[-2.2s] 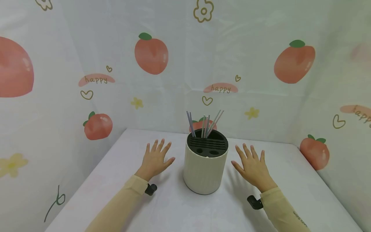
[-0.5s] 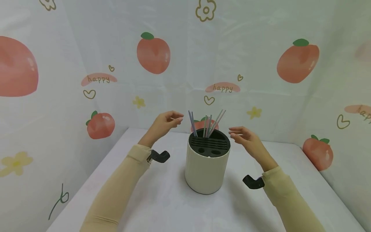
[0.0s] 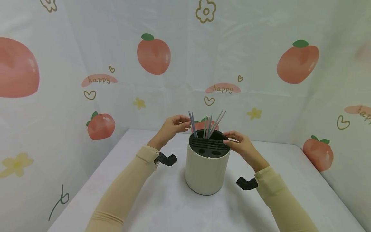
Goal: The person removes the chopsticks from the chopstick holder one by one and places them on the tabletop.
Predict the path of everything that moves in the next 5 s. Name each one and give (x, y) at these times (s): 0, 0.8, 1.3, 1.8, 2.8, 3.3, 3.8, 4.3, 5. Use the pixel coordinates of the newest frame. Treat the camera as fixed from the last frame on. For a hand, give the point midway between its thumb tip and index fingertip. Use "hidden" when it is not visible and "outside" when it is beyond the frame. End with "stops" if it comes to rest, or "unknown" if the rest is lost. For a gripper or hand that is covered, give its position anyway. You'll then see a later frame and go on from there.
purple chopstick: (192, 124) (193, 124) (192, 119) (178, 90) (168, 174) (168, 178) stops
left hand: (188, 123) (191, 126) (189, 114) (171, 73) (171, 155) (172, 160) (172, 162) (172, 162) (179, 119)

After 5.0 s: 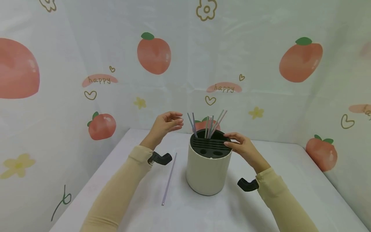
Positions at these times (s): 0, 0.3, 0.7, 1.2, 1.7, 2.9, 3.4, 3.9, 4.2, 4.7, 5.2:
blue chopstick: (192, 124) (192, 124) (192, 124) (194, 119) (171, 82) (154, 176) stops
left hand: (180, 119) (189, 124) (191, 128) (192, 116) (163, 66) (158, 161) (159, 162) (159, 163) (158, 162) (171, 125) (193, 126)

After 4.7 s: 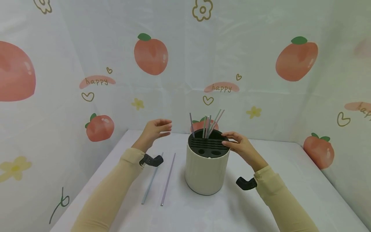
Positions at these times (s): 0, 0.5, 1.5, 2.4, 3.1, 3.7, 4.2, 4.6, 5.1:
purple chopstick: (192, 125) (192, 125) (180, 98) (162, 171) (162, 179) stops
left hand: (169, 125) (191, 126) (175, 87) (164, 152) (166, 163) (166, 164) (166, 162) (173, 134) (197, 120)

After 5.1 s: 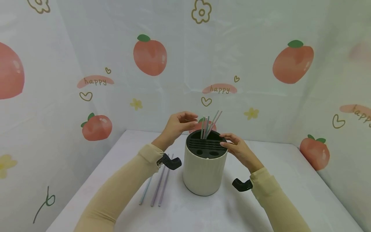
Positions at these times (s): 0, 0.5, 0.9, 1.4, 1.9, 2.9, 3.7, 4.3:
green chopstick: (202, 128) (202, 128) (203, 127) (184, 97) (148, 130) (136, 177) stops
left hand: (196, 121) (201, 130) (202, 130) (180, 85) (146, 108) (142, 161) (143, 163) (146, 150)

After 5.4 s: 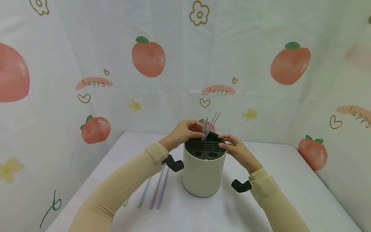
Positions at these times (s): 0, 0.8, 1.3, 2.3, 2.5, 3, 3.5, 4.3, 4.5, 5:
pink chopstick: (204, 129) (178, 93) (138, 129) (122, 178) (123, 178) (123, 178) (123, 178) hidden hidden hidden
left hand: (203, 132) (173, 81) (137, 109) (128, 162) (129, 163) (130, 164) (130, 164) (161, 117) (181, 115) (203, 128)

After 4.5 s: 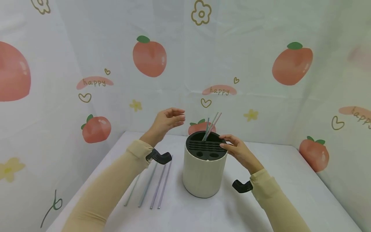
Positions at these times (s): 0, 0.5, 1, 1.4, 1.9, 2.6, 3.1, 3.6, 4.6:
blue chopstick: (207, 128) (207, 128) (207, 127) (189, 103) (152, 125) (144, 174) (145, 179) stops
left hand: (182, 115) (204, 129) (205, 133) (185, 92) (149, 107) (148, 158) (150, 165) (150, 166) (166, 120)

